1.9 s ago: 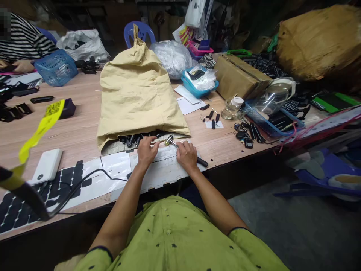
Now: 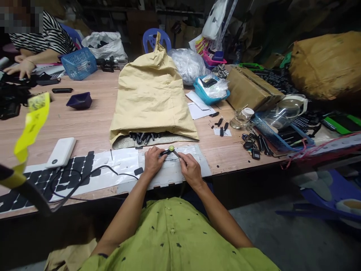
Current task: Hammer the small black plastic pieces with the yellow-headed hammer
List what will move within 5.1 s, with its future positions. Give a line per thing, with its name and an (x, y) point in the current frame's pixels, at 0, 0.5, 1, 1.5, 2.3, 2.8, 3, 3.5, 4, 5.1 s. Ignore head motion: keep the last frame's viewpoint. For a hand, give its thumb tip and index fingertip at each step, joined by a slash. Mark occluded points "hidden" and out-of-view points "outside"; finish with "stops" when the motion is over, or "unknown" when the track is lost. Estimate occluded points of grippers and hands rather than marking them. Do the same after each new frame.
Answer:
yellow-headed hammer: (177, 154) (182, 147) (184, 147) (183, 146) (182, 146) (182, 146) (183, 146) (180, 152) (174, 157) (182, 147)
small black plastic piece: hidden hidden hidden hidden (144, 142) (161, 155) (165, 154) (166, 154) (164, 154) (169, 161)
left hand: (163, 154)/(165, 151) (163, 154)/(165, 152) (163, 156)/(165, 154) (173, 196)/(177, 189) (145, 143)/(144, 140) (162, 157)/(163, 153) (164, 156)/(166, 152) (166, 155)/(167, 153) (167, 155)/(166, 152) (167, 160)/(168, 162)
right hand: (181, 158)/(175, 153) (186, 152)/(181, 147) (188, 151)/(184, 146) (186, 150)/(184, 146) (185, 149)/(184, 146) (185, 150)/(183, 146) (186, 150)/(183, 146) (183, 157)/(178, 152) (178, 161)/(172, 156) (185, 151)/(182, 147)

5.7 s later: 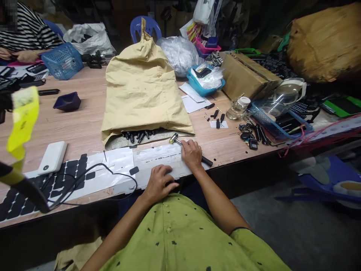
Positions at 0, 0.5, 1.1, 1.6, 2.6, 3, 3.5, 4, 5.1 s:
yellow-headed hammer: (179, 142) (178, 143) (178, 142) (178, 143) (176, 150) (175, 150) (179, 145) stops
small black plastic piece: hidden hidden (143, 137) (146, 140) (162, 150) (162, 150) (162, 150) (162, 149) hidden
left hand: (176, 182)/(173, 181) (146, 131)/(144, 132) (144, 137)/(143, 135) (146, 141)/(146, 139) (161, 152)/(163, 149) (161, 152)/(163, 149) (162, 152)/(164, 149) (159, 150)/(162, 149) (145, 142)/(145, 140)
right hand: (183, 146)/(180, 142) (182, 146)/(179, 142) (181, 146)/(179, 142) (181, 145)/(179, 142) (180, 153)/(174, 149) (178, 154)/(173, 149) (182, 148)/(178, 144) (184, 146)/(180, 142) (183, 146)/(181, 142)

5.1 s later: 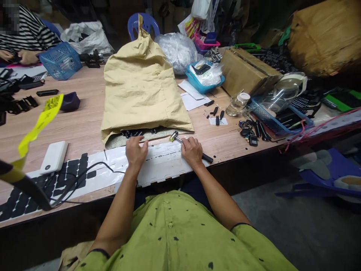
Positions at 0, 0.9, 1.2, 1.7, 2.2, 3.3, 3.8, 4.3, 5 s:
yellow-headed hammer: (179, 140) (180, 141) (178, 145) (176, 150) (178, 143) stops
left hand: (145, 141)/(145, 139) (162, 152)/(162, 149) (162, 152)/(163, 150) (163, 152)/(164, 149) (164, 152)/(165, 149) (173, 188)/(174, 185) (158, 143)/(159, 144) (149, 135)/(148, 134) (162, 152)/(163, 149)
right hand: (182, 144)/(180, 141) (182, 144)/(180, 140) (182, 148)/(177, 144) (179, 154)/(172, 148) (182, 146)/(176, 141) stops

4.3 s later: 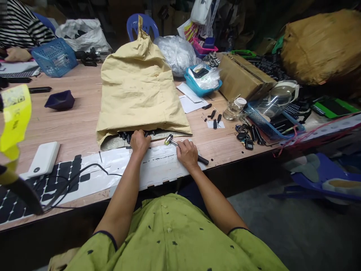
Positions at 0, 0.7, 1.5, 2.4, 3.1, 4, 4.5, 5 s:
yellow-headed hammer: (175, 145) (176, 144) (166, 156) (174, 142) (173, 142) (173, 142) (176, 143) (171, 153)
small black plastic piece: hidden (161, 151) (162, 152) (165, 163) hidden hidden hidden hidden
left hand: (146, 136)/(145, 135) (159, 153)/(160, 151) (160, 154)/(160, 154) (162, 166)/(165, 162) (169, 179)/(167, 179) (154, 154)/(155, 151) (159, 155)/(161, 151) (160, 154)/(161, 151)
right hand: (178, 146)/(176, 144) (179, 147)/(175, 143) (170, 158)/(164, 155) (177, 145)/(174, 142) (176, 145)/(174, 142) (176, 146)/(174, 142) (178, 145)/(174, 141) (174, 156)/(168, 151)

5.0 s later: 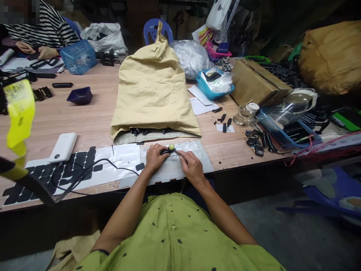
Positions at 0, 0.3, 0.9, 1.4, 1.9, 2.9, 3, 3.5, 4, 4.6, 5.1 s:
yellow-headed hammer: (178, 153) (175, 153) (182, 143) (181, 143) (180, 143) (180, 144) (180, 144) (180, 143) (183, 147) (181, 152) (184, 145)
left hand: (167, 153)/(168, 150) (166, 154)/(167, 148) (166, 154)/(166, 147) (163, 150)/(167, 150) (175, 185)/(175, 183) (148, 132)/(147, 131) (148, 132)/(148, 132) (165, 156)/(165, 154) (167, 154)/(167, 152) stops
right hand: (181, 156)/(175, 151) (178, 156)/(172, 151) (186, 146)/(182, 142) (184, 146)/(181, 143) (182, 146)/(181, 142) (183, 147)/(181, 143) (183, 147)/(180, 144) (183, 147)/(181, 143) (186, 150)/(181, 145) (183, 156)/(177, 151) (188, 149)/(182, 143)

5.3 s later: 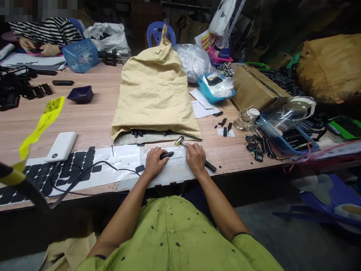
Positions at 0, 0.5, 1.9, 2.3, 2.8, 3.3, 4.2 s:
yellow-headed hammer: (185, 145) (183, 145) (182, 145) (184, 144) (178, 156) (177, 157) (184, 146)
small black plastic piece: hidden hidden (164, 150) (169, 154) (166, 154) (167, 154) (176, 178)
left hand: (166, 156)/(167, 154) (172, 192)/(176, 189) (162, 153)/(162, 151) (166, 156)/(167, 154) (167, 155)/(168, 153) (167, 156)/(168, 154) (172, 178)/(172, 178)
right hand: (188, 148)/(184, 144) (186, 148)/(183, 144) (185, 148)/(183, 145) (187, 148)/(183, 142) (182, 160)/(176, 154) (179, 160)/(173, 154) (187, 150)/(184, 145)

